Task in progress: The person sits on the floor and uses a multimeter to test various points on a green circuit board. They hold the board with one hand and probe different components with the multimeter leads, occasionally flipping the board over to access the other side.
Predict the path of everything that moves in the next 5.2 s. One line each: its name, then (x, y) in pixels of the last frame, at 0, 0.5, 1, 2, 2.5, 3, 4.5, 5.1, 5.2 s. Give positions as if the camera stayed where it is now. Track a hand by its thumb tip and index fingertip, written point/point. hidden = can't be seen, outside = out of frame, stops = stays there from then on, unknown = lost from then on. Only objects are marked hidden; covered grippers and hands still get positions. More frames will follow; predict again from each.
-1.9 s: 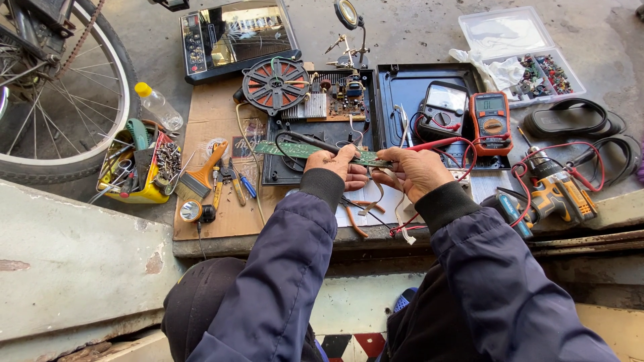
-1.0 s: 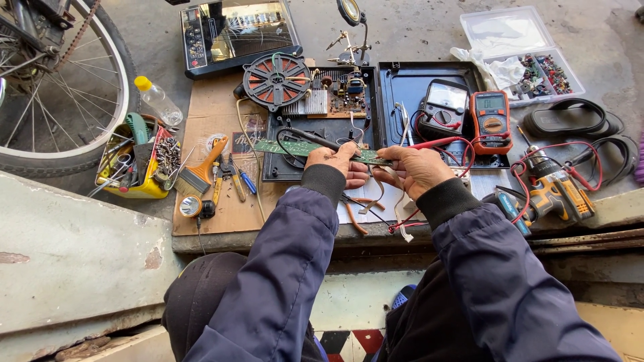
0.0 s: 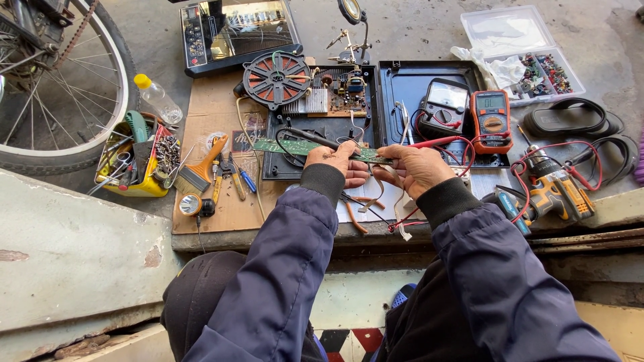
green circuit board: (317, 151) (318, 149) (310, 160) (302, 186) stops
red multimeter probe: (426, 144) (426, 143) (412, 154) (377, 184) (403, 190) (394, 217) (321, 209) (328, 213) (328, 216)
black multimeter probe: (317, 139) (317, 138) (306, 162) (295, 264) (270, 270) (323, 275) (374, 231) (360, 215) (356, 213)
left hand: (356, 147)/(361, 156) (355, 147)/(361, 155) (342, 159)/(347, 165) (312, 255)/(291, 257) (284, 287)/(256, 254) (340, 286)/(337, 262) (342, 216)/(326, 238) (329, 214)/(328, 212) (328, 208)/(329, 211)
right hand: (378, 154)/(392, 150) (377, 152)/(393, 149) (366, 161)/(374, 156) (347, 186)/(352, 188) (368, 199)/(366, 195) (409, 245)/(398, 231) (366, 205)/(362, 203) (352, 193)/(355, 191) (349, 194)/(352, 193)

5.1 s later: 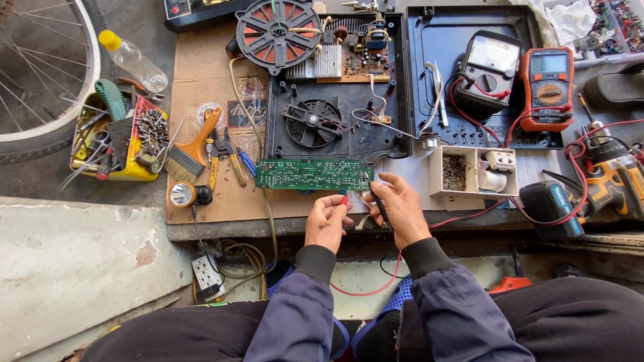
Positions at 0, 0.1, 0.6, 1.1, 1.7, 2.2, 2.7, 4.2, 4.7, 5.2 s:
red multimeter probe: (343, 204) (342, 207) (338, 219) (337, 224) (340, 223) (343, 220) (343, 219) (342, 219) (337, 218) (332, 216)
right hand: (372, 184)/(375, 178) (369, 184)/(371, 180) (365, 190)/(362, 188) (368, 192)/(369, 187) (362, 204)/(361, 201) (360, 206)/(362, 210) (356, 205)/(359, 212) (363, 201)/(367, 208) (359, 207)/(367, 214) (358, 202)/(365, 210)

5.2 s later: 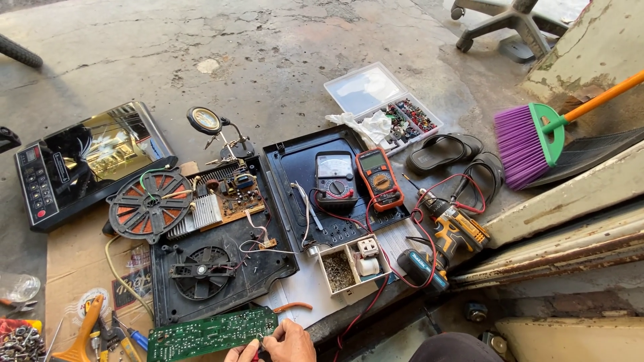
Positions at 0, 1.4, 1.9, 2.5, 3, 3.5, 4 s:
black multimeter probe: hidden hidden (331, 337) outside (294, 335) stops
right hand: (267, 339)/(276, 343) (268, 339)/(277, 345) (336, 306)/(332, 291) outside (266, 329)/(271, 324) stops

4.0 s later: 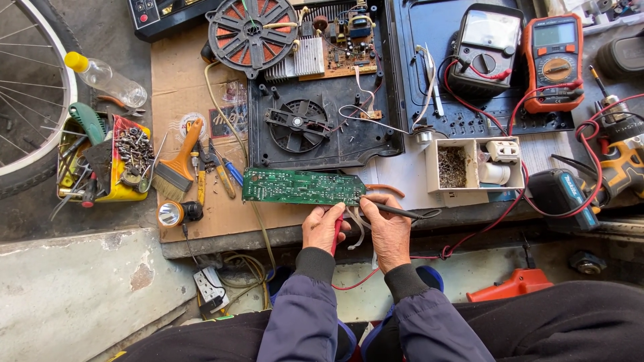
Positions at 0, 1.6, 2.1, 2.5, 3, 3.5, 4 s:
green circuit board: (304, 187) (304, 189) (300, 190) (315, 176) (304, 188) stops
left hand: (344, 208)/(340, 208) (343, 209)/(337, 209) (341, 206)/(335, 221) unknown

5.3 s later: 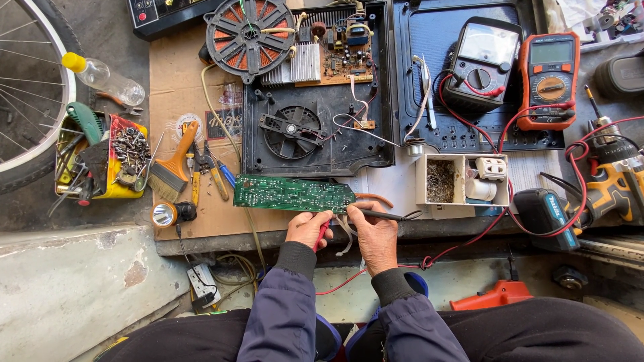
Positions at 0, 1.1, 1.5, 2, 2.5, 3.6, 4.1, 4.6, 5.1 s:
left hand: (333, 216)/(328, 218) (333, 215)/(316, 226) (334, 213)/(340, 197) (328, 216)/(334, 200) (337, 217)/(321, 217) (335, 210)/(323, 220) (334, 210)/(332, 221) (334, 209)/(323, 222) (336, 215)/(328, 218)

